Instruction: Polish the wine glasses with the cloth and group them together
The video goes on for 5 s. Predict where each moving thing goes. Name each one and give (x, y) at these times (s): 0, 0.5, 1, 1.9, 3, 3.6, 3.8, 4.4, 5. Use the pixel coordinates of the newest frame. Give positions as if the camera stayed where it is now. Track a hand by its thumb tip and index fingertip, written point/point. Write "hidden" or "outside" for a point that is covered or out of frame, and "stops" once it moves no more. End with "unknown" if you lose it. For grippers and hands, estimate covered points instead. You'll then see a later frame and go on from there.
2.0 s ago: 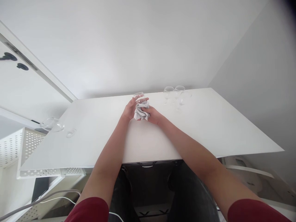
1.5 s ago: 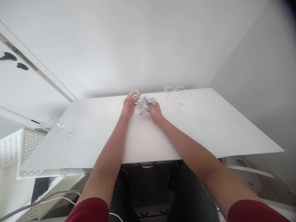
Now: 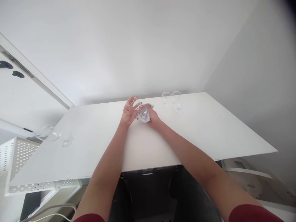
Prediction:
white polishing cloth: (145, 113) (147, 111) (147, 112) (140, 121) (163, 122) (164, 124) (164, 123) (164, 123) (154, 124)
clear wine glass: (136, 105) (134, 103) (137, 104) (140, 107) (169, 107) (167, 105) stops
clear wine glass: (53, 136) (53, 136) (53, 136) (53, 136) (53, 136) (53, 136) (53, 136) (68, 126) (131, 107)
left hand: (131, 108)/(134, 97) (130, 102)/(131, 96) (133, 105)/(133, 96) (141, 107)/(140, 99) (138, 105)/(133, 115) (80, 130)/(85, 134) (44, 152)/(47, 154) (62, 128)/(69, 126) (126, 104)/(131, 106)

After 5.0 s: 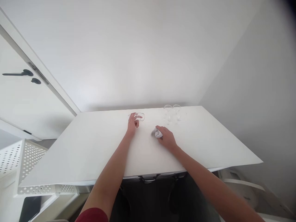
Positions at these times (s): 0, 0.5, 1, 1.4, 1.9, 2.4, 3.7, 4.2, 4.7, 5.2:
white polishing cloth: (157, 133) (147, 120) (150, 125) (145, 119) (145, 119) (144, 123) (144, 123) stops
left hand: (134, 114)/(138, 115) (133, 114)/(135, 115) (132, 115)/(134, 114) (135, 115)/(136, 114) (137, 115)/(139, 115) (138, 116)/(141, 115) stops
right hand: (158, 135)/(155, 129) (151, 118)/(151, 115) (156, 115)/(153, 118) (150, 118)/(151, 120) (147, 120)/(148, 121) (145, 123)/(147, 111) (143, 123)/(144, 113) (143, 123)/(143, 115) stops

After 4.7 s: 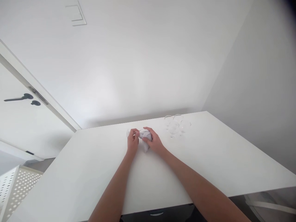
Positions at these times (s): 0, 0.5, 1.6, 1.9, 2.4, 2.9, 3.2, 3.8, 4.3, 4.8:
white polishing cloth: (145, 139) (146, 139) (151, 137) (151, 132) (147, 136) (147, 139) (146, 138) (147, 144) (146, 140) (144, 138)
clear wine glass: (140, 134) (140, 134) (146, 138) (143, 130) (143, 132) (143, 133) (145, 136) (147, 141) (146, 137) (146, 133)
left hand: (138, 131)/(139, 133) (139, 132)/(140, 132) (140, 135)/(146, 139) (138, 140)/(142, 134) (138, 138)/(143, 140) (140, 136)/(143, 141) (146, 143)/(141, 149) (147, 153)/(144, 152) (148, 148)/(147, 152) (147, 140)/(149, 137)
right hand: (143, 138)/(143, 129) (143, 138)/(144, 129) (151, 131)/(152, 127) (155, 129)/(155, 131) (149, 133)/(151, 123) (148, 137)/(145, 128) (148, 138)/(147, 132) (148, 132)/(149, 137) (147, 139)/(145, 129) (143, 138)/(145, 129)

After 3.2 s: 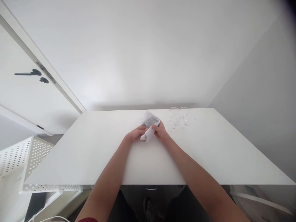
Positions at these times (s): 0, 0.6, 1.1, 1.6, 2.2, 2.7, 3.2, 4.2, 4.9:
white polishing cloth: (150, 125) (150, 131) (150, 127) (148, 126) (147, 128) (143, 132) (148, 126) (152, 127) (146, 140)
clear wine glass: (149, 124) (150, 128) (150, 125) (150, 121) (148, 119) (142, 121) (134, 119) (144, 127) (142, 121)
left hand: (149, 130)/(144, 135) (149, 139)/(146, 138) (150, 134)/(149, 138) (150, 127)/(152, 125) (142, 118)/(146, 117) (142, 119)/(145, 118) (131, 117)/(131, 113) (146, 137)/(145, 124) (145, 122)/(143, 113)
right hand: (152, 125)/(151, 120) (152, 120)/(153, 125) (152, 126)/(150, 117) (147, 125)/(149, 117) (148, 123)/(146, 124) (141, 128)/(141, 128) (149, 122)/(148, 121) (149, 124)/(150, 122) (144, 134)/(140, 129)

